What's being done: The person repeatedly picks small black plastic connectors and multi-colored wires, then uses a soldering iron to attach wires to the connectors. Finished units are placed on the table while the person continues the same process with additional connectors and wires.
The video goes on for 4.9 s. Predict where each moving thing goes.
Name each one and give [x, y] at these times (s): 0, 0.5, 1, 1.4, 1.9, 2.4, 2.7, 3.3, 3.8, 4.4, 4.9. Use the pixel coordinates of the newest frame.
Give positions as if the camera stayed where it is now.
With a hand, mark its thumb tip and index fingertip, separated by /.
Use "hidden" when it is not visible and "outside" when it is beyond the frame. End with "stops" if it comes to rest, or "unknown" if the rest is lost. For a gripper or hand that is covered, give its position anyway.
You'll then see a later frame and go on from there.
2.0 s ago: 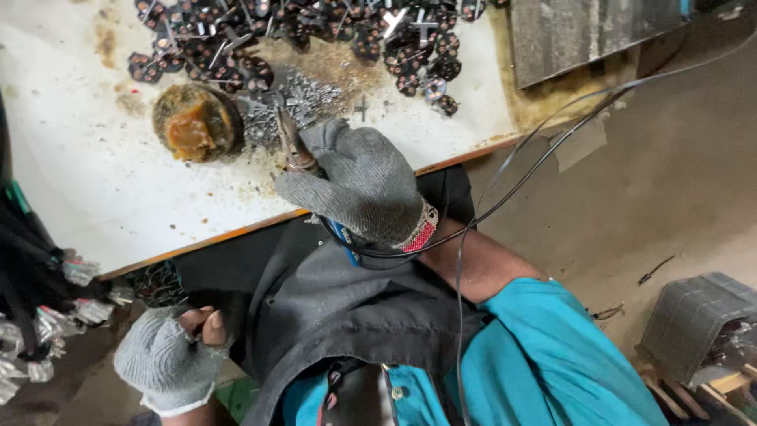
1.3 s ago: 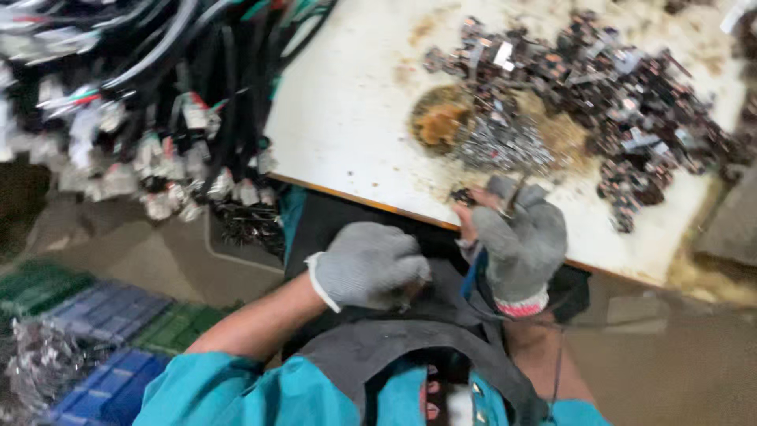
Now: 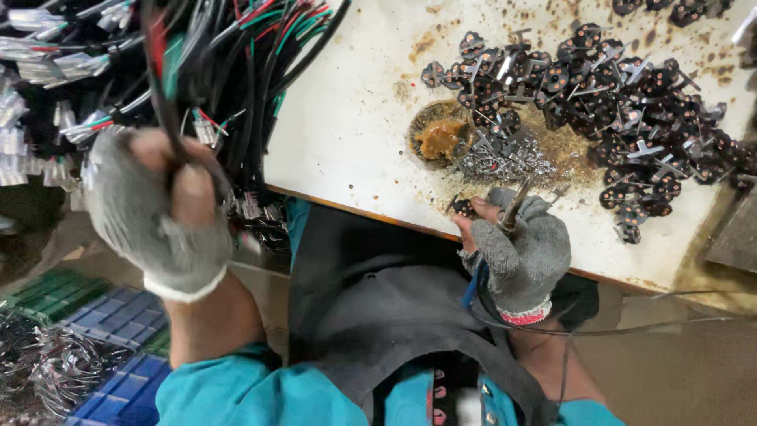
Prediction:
blue-handled soldering iron: [493, 246] [564, 289] [526, 287] [526, 270] [528, 268] [535, 271] [524, 279] [534, 280] [535, 282] [528, 279] [527, 244]
black cable with red and green wires: [175, 136] [414, 253] [432, 261] [437, 262] [425, 252] [427, 256] [435, 245] [425, 255] [422, 262] [419, 253] [370, 161]
left hand: [243, 167]/[237, 147] [382, 268]/[385, 252] [444, 278]/[441, 260] [437, 269]/[433, 259] [438, 264]/[434, 253] [441, 266]/[439, 247] [431, 259]/[436, 242] [446, 269]/[447, 237] [439, 277]/[424, 254] [433, 267]/[434, 250] [401, 157]/[387, 156]
right hand: [462, 215]/[477, 214] [473, 266]/[484, 256] [460, 268]/[462, 262] [475, 265]/[499, 250] [461, 269]/[517, 250] [461, 264]/[467, 255] [467, 267]/[472, 254] [453, 264]/[448, 256] [464, 276]/[466, 261] [466, 269]/[477, 256] [476, 223]/[489, 213]

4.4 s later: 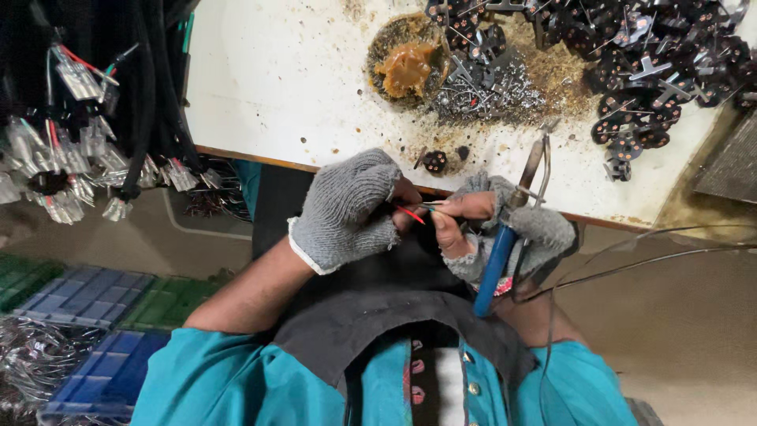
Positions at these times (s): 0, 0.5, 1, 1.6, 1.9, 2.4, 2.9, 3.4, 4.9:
blue-handled soldering iron: [511, 225] [510, 187] [479, 197] [490, 247] [482, 245] [466, 242] [469, 241] [482, 245] [496, 228]
black cable with red and green wires: [390, 207] [319, 101] [329, 148] [396, 173] [399, 173] [403, 171] [405, 170] [403, 171] [400, 173]
left hand: [406, 221]/[407, 203] [358, 93]/[339, 92] [370, 140]/[353, 139] [405, 188]/[405, 170] [405, 191]/[406, 167] [407, 188]/[409, 159] [406, 191]/[405, 159] [405, 189]/[409, 157] [409, 179]/[409, 159]
right hand: [443, 220]/[455, 205] [452, 167]/[467, 155] [436, 177]/[448, 174] [456, 236]/[469, 216] [456, 237]/[459, 218] [446, 229]/[457, 228] [450, 234]/[451, 221] [457, 234]/[458, 213] [467, 210]/[484, 193]

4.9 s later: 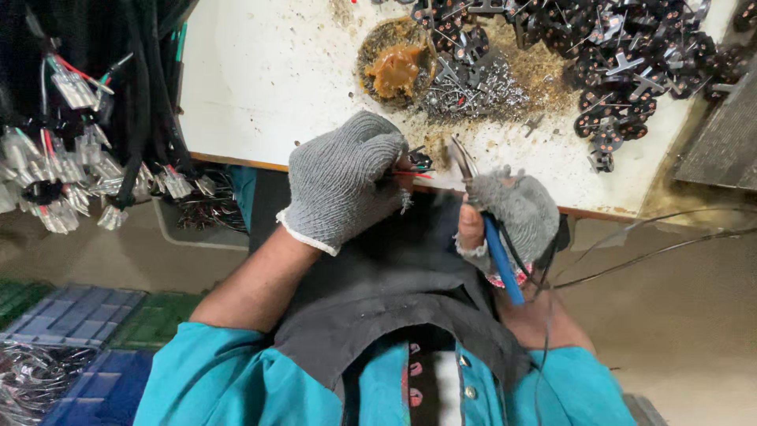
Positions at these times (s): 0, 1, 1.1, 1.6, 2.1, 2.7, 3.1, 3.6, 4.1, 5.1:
blue-handled soldering iron: [487, 222] [494, 178] [505, 186] [494, 192] [512, 190] [503, 211] [500, 210] [498, 211] [536, 174] [532, 184]
black cable with red and green wires: [392, 173] [396, 173] [395, 173] [398, 174] [401, 197] [399, 198] [398, 200] [395, 200] [307, 82] [307, 78]
small round black connector: [420, 161] [419, 161] [419, 162] [418, 164] [425, 164] [418, 162] [417, 163] [401, 161] [330, 38] [331, 36]
left hand: [401, 179]/[400, 158] [402, 187]/[398, 159] [403, 189]/[400, 159] [409, 188]/[404, 163] [413, 207]/[414, 197] [417, 210]/[414, 199] [410, 216]/[407, 202] [411, 212]/[402, 204] [348, 80]/[326, 78] [343, 79]/[327, 77]
right hand: [458, 207]/[474, 189] [441, 176]/[477, 149] [437, 186]/[480, 162] [433, 182]/[482, 174] [446, 199]/[474, 173] [432, 203]/[451, 193] [437, 207]/[488, 188] [434, 207]/[481, 191] [468, 160]/[532, 155] [466, 173]/[532, 163]

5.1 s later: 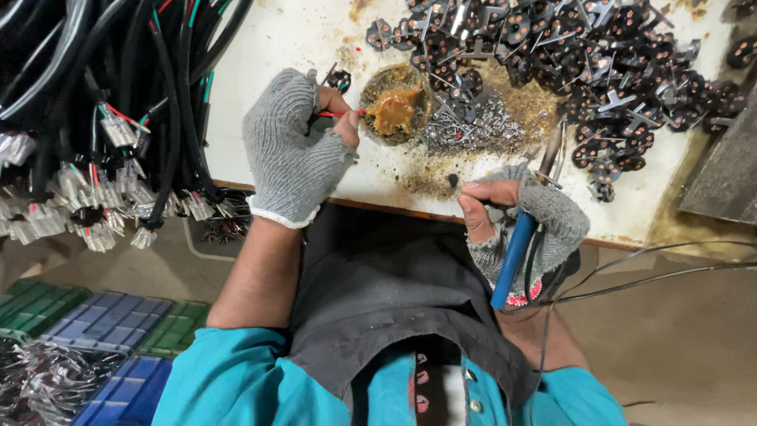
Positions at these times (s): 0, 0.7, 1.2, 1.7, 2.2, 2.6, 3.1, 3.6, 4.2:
blue-handled soldering iron: [528, 215] [507, 241] [472, 242] [471, 226] [473, 226] [469, 227] [483, 272] [479, 268] [460, 261]
black cable with red and green wires: [317, 116] [343, 215] [412, 224] [408, 197] [413, 194] [415, 190] [416, 190] stops
small round black connector: [338, 80] [384, 198] [405, 196] [426, 195] stops
left hand: [349, 116]/[335, 115] [368, 228]/[357, 224] [407, 255]/[402, 238] [407, 211]/[403, 196] [406, 212]/[406, 197] [413, 204]/[408, 195] [413, 207]/[408, 194] [419, 207]/[414, 184] [417, 207]/[415, 185]
right hand: [465, 202]/[526, 196] [449, 214]/[465, 207] [433, 222]/[442, 228] [435, 203]/[445, 192] [432, 208]/[440, 190] [434, 208]/[440, 191] [439, 264]/[451, 231] [457, 254]/[455, 239] [443, 245]/[455, 272]

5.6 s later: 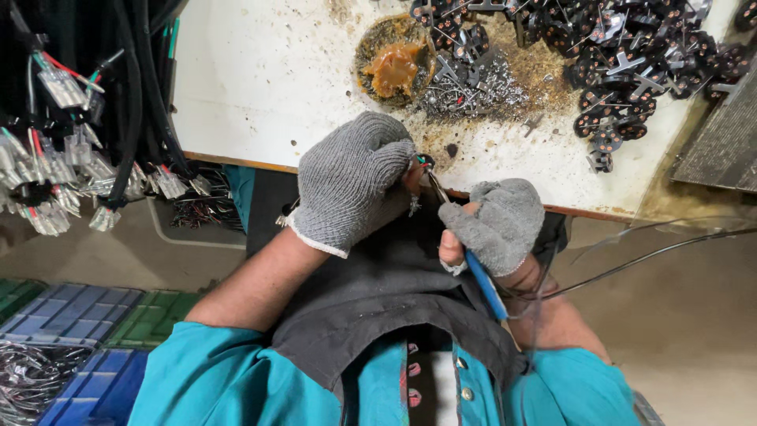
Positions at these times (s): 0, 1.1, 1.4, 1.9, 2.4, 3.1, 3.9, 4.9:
blue-handled soldering iron: [466, 246] [530, 63] [567, 158] [539, 188] [576, 221] [479, 183] [498, 190] [506, 185]
small round black connector: hidden [474, 35] [482, 127] [485, 143] [489, 155] [453, 150] [454, 152] [447, 158]
right hand: [443, 230]/[442, 219] [474, 36]/outside [503, 114]/[573, 100] [481, 156]/[510, 143] [515, 163]/[525, 156] [451, 163]/[463, 153] [454, 168]/[464, 144] [452, 166]/[463, 158]

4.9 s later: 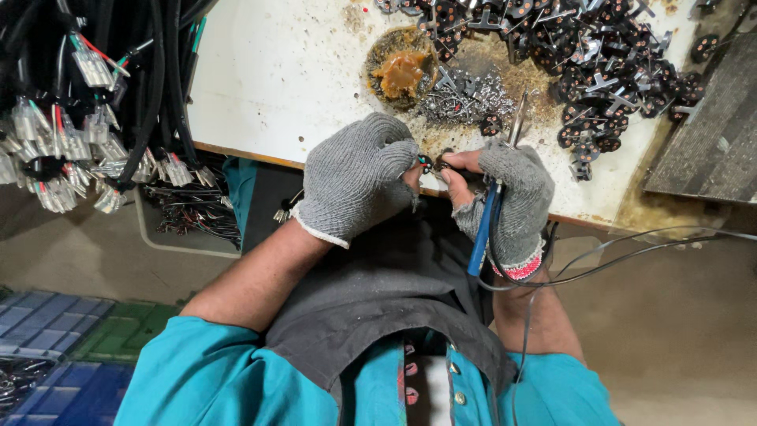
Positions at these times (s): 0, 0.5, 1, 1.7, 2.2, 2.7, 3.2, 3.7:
blue-handled soldering iron: [497, 189] [487, 203] [501, 198] [482, 192] [484, 192] [521, 249] [496, 259] [491, 273]
black cable with red and green wires: [414, 162] [413, 170] [404, 133] hidden hidden hidden hidden hidden
small round black connector: [423, 163] [432, 173] [501, 62] hidden hidden hidden hidden hidden
small round black connector: [444, 163] [457, 154] [455, 155] [440, 162] stops
black cable with red and green wires: hidden hidden hidden [158, 40] [207, 158] [384, 245] [405, 252] [402, 244]
left hand: [416, 169]/[409, 159] [420, 180]/[410, 164] [380, 138]/[385, 109] [197, 84]/[159, 67] [209, 143]/[208, 154] [365, 261]/[368, 243] [408, 250]/[399, 250] [406, 234]/[393, 237]
right hand: [447, 171]/[458, 163] [455, 181]/[448, 153] [452, 184]/[462, 145] [441, 178]/[450, 158] [426, 182]/[447, 147] [440, 229]/[447, 224] [430, 247]/[434, 247] [426, 248]/[429, 236]

